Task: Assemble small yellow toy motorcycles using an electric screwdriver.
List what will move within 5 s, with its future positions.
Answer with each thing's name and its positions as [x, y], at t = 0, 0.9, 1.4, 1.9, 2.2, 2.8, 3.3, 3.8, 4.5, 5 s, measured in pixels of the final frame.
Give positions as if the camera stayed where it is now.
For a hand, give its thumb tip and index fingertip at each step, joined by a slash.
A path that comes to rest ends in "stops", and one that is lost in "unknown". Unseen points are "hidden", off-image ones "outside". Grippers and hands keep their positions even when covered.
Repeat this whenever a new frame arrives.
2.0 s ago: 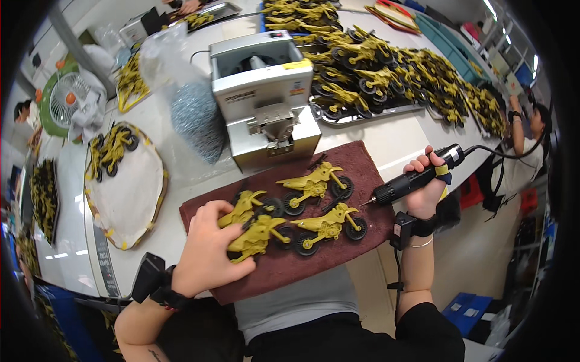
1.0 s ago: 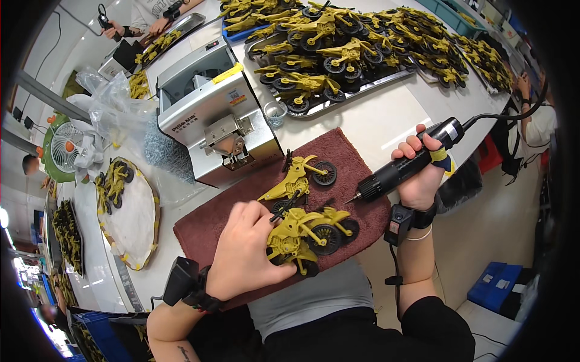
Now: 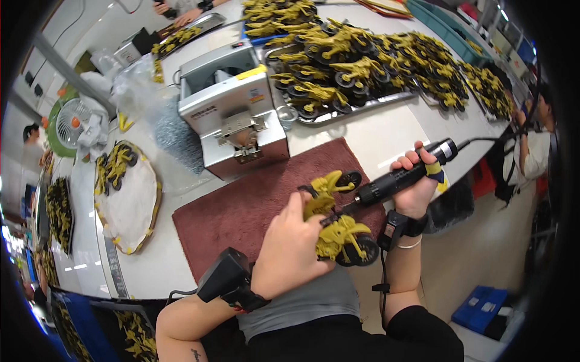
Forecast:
black electric screwdriver: [401, 176] [394, 153] [401, 160] [407, 167] [411, 172] [411, 182] [411, 183] [406, 181] stops
yellow toy motorcycle: [339, 237] [212, 277] hidden hidden hidden hidden hidden hidden hidden hidden
yellow toy motorcycle: [323, 193] [183, 207] hidden hidden hidden hidden hidden hidden hidden hidden
yellow toy motorcycle: [123, 154] [123, 154] [123, 154] [123, 154] [123, 154] [123, 154] [133, 161] [180, 210] [291, 181] [291, 181]
yellow toy motorcycle: [113, 166] [113, 166] [113, 166] [113, 166] [113, 166] [113, 166] [127, 176] [175, 228] [286, 207] [232, 215]
yellow toy motorcycle: [101, 174] [101, 174] [101, 174] [101, 174] [101, 174] [104, 173] [124, 189] [147, 241] [272, 222] [235, 247]
left hand: [328, 259]/[321, 220] [233, 317]/[198, 278] outside [121, 320]/[96, 315] [117, 246]/[89, 227] [109, 168]/[108, 167] [136, 172]/[113, 163] [176, 266]/[165, 199] [274, 239]/[270, 201] [249, 255]/[242, 209]
right hand: [425, 151]/[420, 143] [417, 122]/[414, 119] unknown

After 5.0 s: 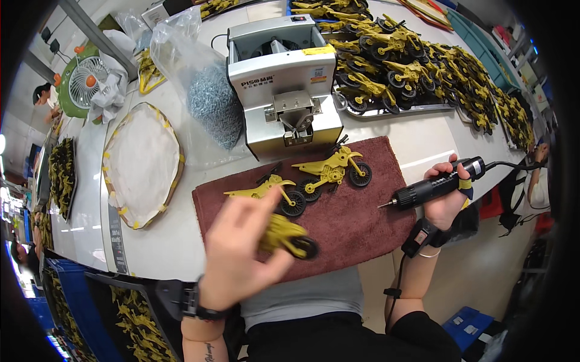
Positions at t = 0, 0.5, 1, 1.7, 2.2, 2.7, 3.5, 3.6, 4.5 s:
black electric screwdriver: [435, 186] [454, 191] [370, 69] [358, 261] [351, 277] [403, 249] [370, 227] [371, 231] [331, 62]
yellow toy motorcycle: [279, 235] [312, 233] [309, 233] [314, 233] stops
left hand: [280, 243]/[281, 192] [313, 253]/[308, 222] [313, 266]/[310, 227] [314, 255]/[310, 224] [314, 255]/[312, 226] stops
right hand: [461, 168]/[455, 156] [481, 174]/[476, 150] outside [362, 316]/[402, 271] [339, 324]/[366, 297] [445, 335]/[486, 270] [390, 264]/[421, 208] [386, 268]/[416, 219] [328, 3]/outside

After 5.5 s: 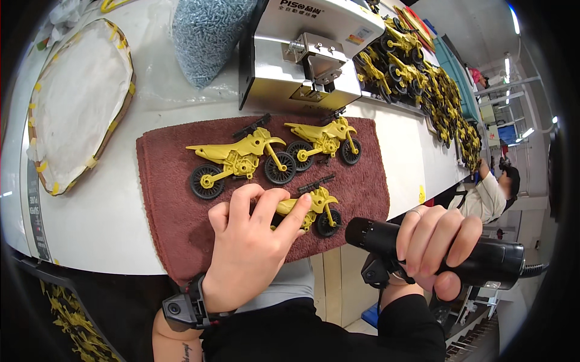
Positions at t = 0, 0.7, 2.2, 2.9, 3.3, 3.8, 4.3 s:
black electric screwdriver: [433, 251] [437, 250] [469, 59] [424, 247] [393, 269] [462, 244] [449, 34]
yellow toy motorcycle: [305, 209] [307, 212] [300, 204] [296, 207] [294, 208] [302, 208] [297, 209]
left hand: [292, 236]/[304, 201] [294, 229]/[315, 201] [317, 221]/[332, 190] [326, 222]/[332, 190] [331, 222]/[331, 187] [329, 223]/[335, 189] [323, 223]/[334, 190]
right hand: [436, 281]/[458, 252] [442, 294]/[459, 276] [507, 38]/[499, 16] [453, 308]/[494, 250] [375, 329]/[418, 306] [500, 311]/[532, 256] [473, 20]/[471, 7]

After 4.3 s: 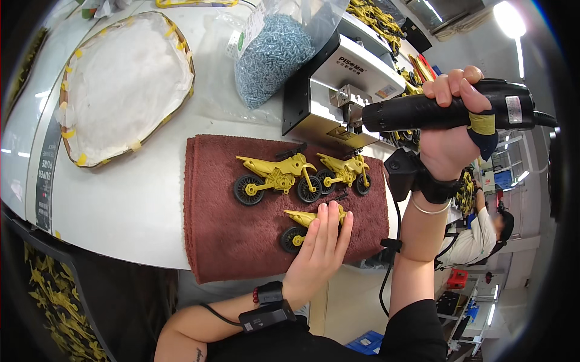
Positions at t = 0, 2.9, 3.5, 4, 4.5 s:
black electric screwdriver: [444, 109] [430, 212] [388, 184] [397, 183] [397, 183]
left hand: [332, 241]/[344, 213] [423, 358]/[422, 346] unknown
right hand: [467, 89]/[469, 76] [451, 199]/[451, 184] [393, 174]/[388, 188] [446, 158]/[448, 155] [507, 207]/[503, 208]

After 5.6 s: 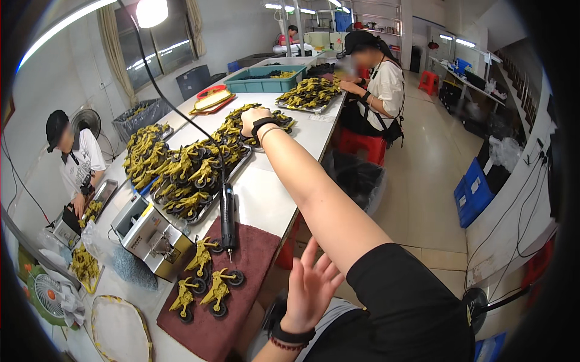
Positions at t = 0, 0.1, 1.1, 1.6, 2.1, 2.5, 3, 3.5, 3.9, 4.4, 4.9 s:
left hand: [297, 256]/[323, 235] [294, 243]/[332, 228] [309, 243]/[359, 221] [318, 249]/[358, 235] [323, 244]/[348, 230] [336, 248]/[354, 247] [318, 250]/[332, 251] [318, 252]/[329, 261] [332, 212]/[370, 200] [350, 222]/[369, 211] [329, 249]/[330, 245]
right hand: [247, 130]/[249, 125] [246, 132]/[249, 127] [248, 173]/[250, 172] [242, 169]/[244, 170] [242, 171]/[243, 171] [244, 172]/[245, 171] [244, 172]/[244, 170] [233, 101]/[232, 103] [229, 89]/[230, 93] [232, 114]/[234, 111] [245, 138]/[245, 133]

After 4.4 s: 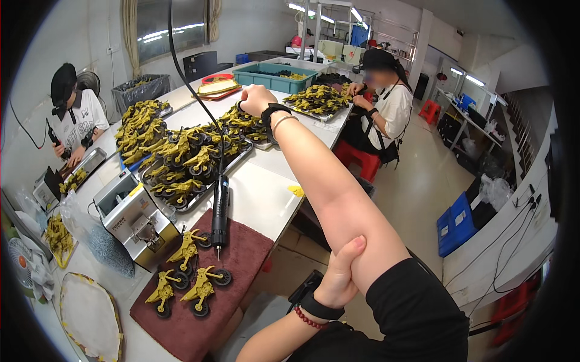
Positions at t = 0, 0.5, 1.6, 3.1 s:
left hand: [355, 235]/[370, 227] [332, 260]/[330, 256] [125, 192]/[119, 194] outside
right hand: [242, 104]/[244, 102] [252, 131]/[253, 127] outside [266, 177]/[264, 172]

